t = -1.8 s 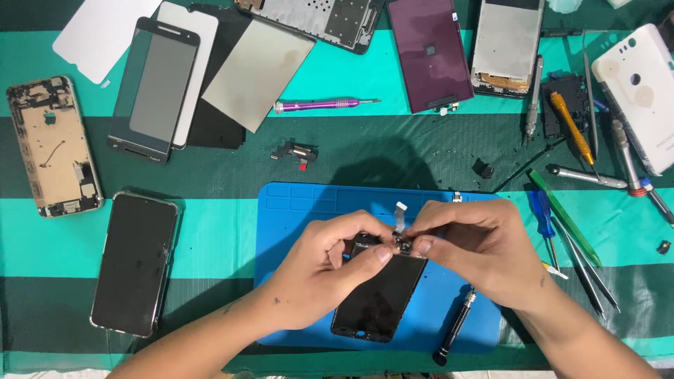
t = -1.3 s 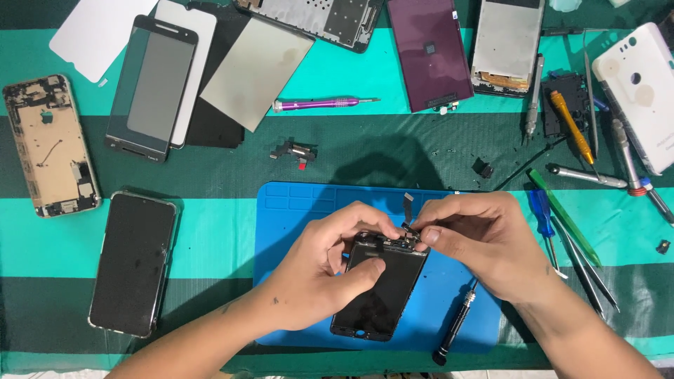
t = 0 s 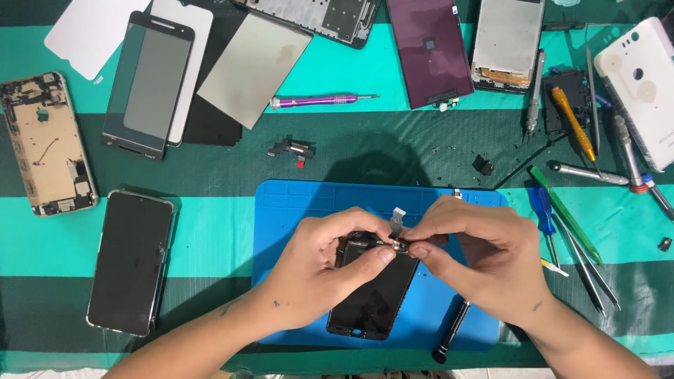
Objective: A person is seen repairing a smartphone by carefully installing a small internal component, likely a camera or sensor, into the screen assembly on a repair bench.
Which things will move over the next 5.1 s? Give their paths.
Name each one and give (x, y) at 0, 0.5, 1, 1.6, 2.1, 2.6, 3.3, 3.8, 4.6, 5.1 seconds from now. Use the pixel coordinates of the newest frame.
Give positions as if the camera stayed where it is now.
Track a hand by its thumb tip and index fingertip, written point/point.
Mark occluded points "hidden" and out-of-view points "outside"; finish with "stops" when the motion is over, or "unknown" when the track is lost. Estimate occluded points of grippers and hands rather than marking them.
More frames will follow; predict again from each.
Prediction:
left hand: (390, 251)/(391, 245) (390, 251)/(393, 250) (390, 251)/(387, 240) (384, 239)/(385, 243) (382, 236)/(384, 241) (385, 238)/(376, 247) (389, 248)/(387, 244) (385, 249)/(385, 232) (386, 254)/(396, 228) (386, 255)/(396, 227)
right hand: (413, 250)/(409, 235) (419, 243)/(406, 230) (414, 244)/(402, 229) (416, 238)/(399, 229) (411, 246)/(399, 231) (404, 248)/(395, 228) (405, 245)/(400, 235) (417, 229)/(406, 230) (420, 229)/(412, 230) (423, 232)/(416, 227)

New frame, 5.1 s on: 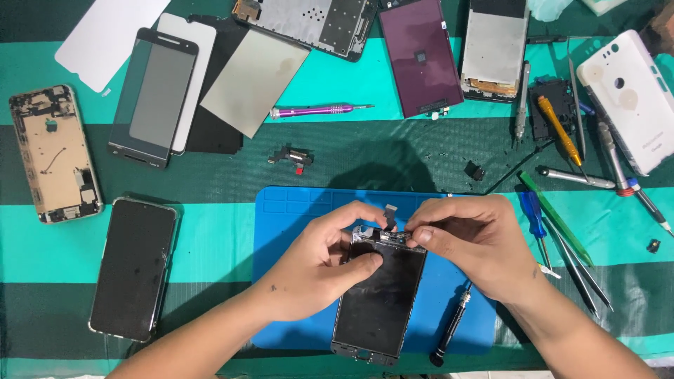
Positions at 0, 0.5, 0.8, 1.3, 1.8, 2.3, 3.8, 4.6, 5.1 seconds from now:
left hand: (382, 258)/(391, 231) (382, 259)/(392, 234) (379, 254)/(389, 230) (378, 253)/(391, 227) (375, 250)/(387, 224) (367, 269)/(393, 228) (375, 267)/(391, 228) (372, 244)/(391, 236) (374, 251)/(392, 237)
right hand: (416, 235)/(410, 231) (421, 230)/(418, 222) (412, 242)/(416, 229) (403, 251)/(403, 234) (407, 253)/(410, 237) (401, 253)/(403, 235) (401, 248)/(400, 231) (408, 239)/(403, 236) (410, 233)/(405, 239)

